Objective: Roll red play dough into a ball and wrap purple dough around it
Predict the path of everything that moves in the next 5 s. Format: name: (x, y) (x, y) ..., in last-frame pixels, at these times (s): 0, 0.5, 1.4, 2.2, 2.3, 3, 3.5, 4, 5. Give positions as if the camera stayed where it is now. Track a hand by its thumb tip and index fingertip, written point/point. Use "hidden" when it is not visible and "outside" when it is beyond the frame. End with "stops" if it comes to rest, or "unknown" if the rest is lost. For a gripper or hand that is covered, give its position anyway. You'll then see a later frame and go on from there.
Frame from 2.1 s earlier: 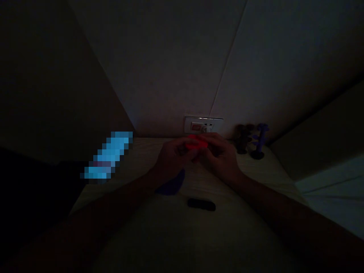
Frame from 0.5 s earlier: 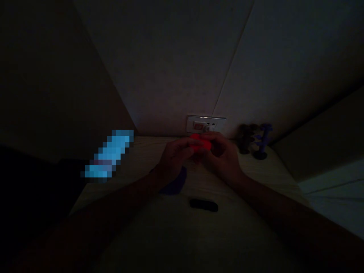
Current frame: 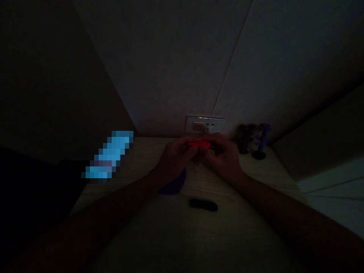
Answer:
left hand: (201, 148)/(201, 143) (200, 145)/(201, 142) (198, 145)/(198, 142) (200, 148)/(199, 144) (200, 147)/(199, 143) (195, 148)/(196, 145) (200, 149)/(199, 144) (199, 149)/(196, 141) (201, 150)/(194, 130)
right hand: (198, 148)/(198, 142) (197, 147)/(197, 141) (200, 144)/(201, 144) (203, 144)/(202, 152) (203, 144)/(202, 151) (200, 148)/(198, 149) (200, 147)/(197, 145) (203, 146)/(196, 140) (201, 143)/(201, 128)

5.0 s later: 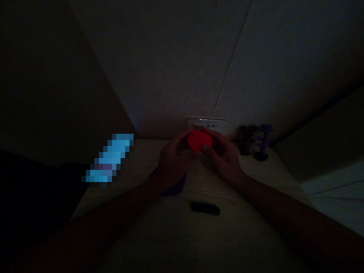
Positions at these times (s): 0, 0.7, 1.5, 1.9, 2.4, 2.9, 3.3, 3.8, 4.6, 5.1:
red play dough: (200, 141) (193, 144) (203, 157) (205, 155) (203, 159) (203, 155) (198, 151) (194, 158) (199, 157) (198, 156)
left hand: (202, 152)/(194, 132) (190, 143)/(195, 134) (208, 159)/(203, 155) (209, 163)/(199, 164) (207, 163)/(199, 166) (208, 158)/(199, 162) (203, 155)/(200, 153) (199, 159)/(196, 159) (203, 158)/(202, 157) (210, 162)/(203, 160)
right hand: (202, 146)/(201, 130) (194, 159)/(198, 138) (190, 174)/(192, 143) (194, 164)/(196, 147) (192, 168)/(192, 148) (193, 161)/(196, 147) (189, 163)/(195, 141) (187, 173)/(193, 140) (187, 172)/(185, 141) (190, 170)/(186, 145)

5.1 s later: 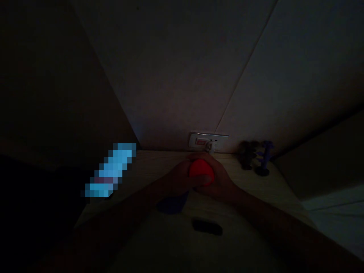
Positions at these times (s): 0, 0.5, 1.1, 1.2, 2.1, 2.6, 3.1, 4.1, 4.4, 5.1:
left hand: (213, 180)/(205, 176) (212, 175)/(205, 175) (212, 182)/(208, 168) (212, 185)/(208, 168) (211, 183)/(208, 166) (211, 174)/(204, 169) (211, 181)/(202, 174) (208, 171)/(201, 169) (210, 177)/(201, 174) (207, 171)/(199, 174)
right hand: (193, 186)/(190, 160) (193, 183)/(190, 163) (193, 181)/(191, 163) (193, 181)/(191, 163) (193, 180)/(189, 162) (192, 176)/(195, 158) (189, 188)/(191, 165) (188, 183)/(194, 157) (189, 189)/(191, 158) (191, 186)/(196, 161)

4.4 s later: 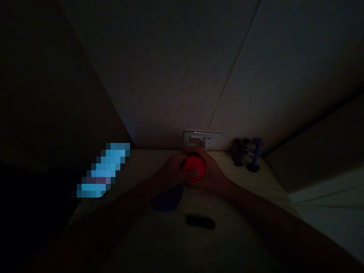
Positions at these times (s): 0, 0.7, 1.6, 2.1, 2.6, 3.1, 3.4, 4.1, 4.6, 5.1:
left hand: (203, 174)/(195, 171) (200, 168)/(193, 171) (203, 179)/(196, 173) (202, 173)/(195, 170) (203, 173)/(197, 172) (204, 175)/(197, 172) (202, 175)/(199, 167) (203, 178)/(199, 167) (205, 178)/(199, 172) (206, 183)/(203, 169)
right hand: (183, 185)/(185, 156) (185, 183)/(190, 159) (185, 190)/(184, 158) (185, 184)/(186, 157) (186, 181)/(187, 158) (184, 185)/(190, 160) (184, 191)/(182, 159) (183, 191)/(184, 163) (186, 178)/(186, 162) (188, 180)/(184, 163)

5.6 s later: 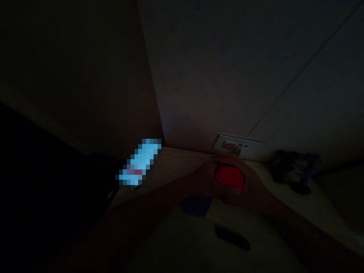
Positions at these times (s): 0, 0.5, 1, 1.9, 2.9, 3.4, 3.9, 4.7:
red play dough: (230, 179) (229, 173) (231, 174) (230, 181) (230, 175) (230, 180) (233, 175) (247, 185)
left hand: (241, 196)/(238, 179) (242, 180)/(232, 177) (242, 183)/(231, 179) (241, 185)/(235, 177) (240, 179)/(229, 178) (242, 188)/(233, 180) (236, 175)/(228, 178) (252, 179)/(243, 179)
right hand: (219, 193)/(216, 165) (217, 183)/(221, 160) (217, 187)/(220, 165) (217, 201)/(217, 170) (214, 187)/(220, 164) (216, 194)/(218, 171) (216, 187)/(224, 165) (255, 179)/(246, 172)

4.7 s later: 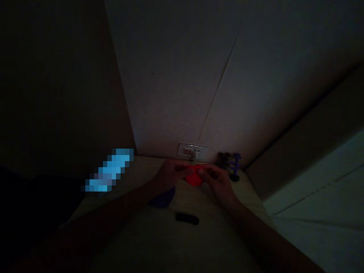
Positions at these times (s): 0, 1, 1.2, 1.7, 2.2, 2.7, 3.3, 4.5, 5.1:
red play dough: (195, 176) (205, 185) (209, 189) (205, 193) (204, 193) (203, 194) (204, 193) (200, 196) (201, 192)
flattened purple play dough: (163, 196) (163, 196) (163, 196) (163, 195) (163, 194) (162, 193) (167, 191) (172, 194) (173, 197)
left hand: (197, 170)/(194, 173) (208, 177)/(205, 176) (212, 186)/(207, 185) (190, 188)/(186, 187) (163, 186)/(157, 172) (163, 186)/(161, 177) (168, 182)/(168, 180) (174, 186)/(174, 182) (174, 187)/(175, 184)
right hand: (198, 170)/(195, 168) (212, 187)/(208, 175) (212, 197)/(211, 178) (206, 195)/(201, 186) (206, 191)/(206, 184) (205, 191)/(206, 186) (206, 189)/(206, 184) (203, 193)/(203, 189) (206, 187)/(207, 182)

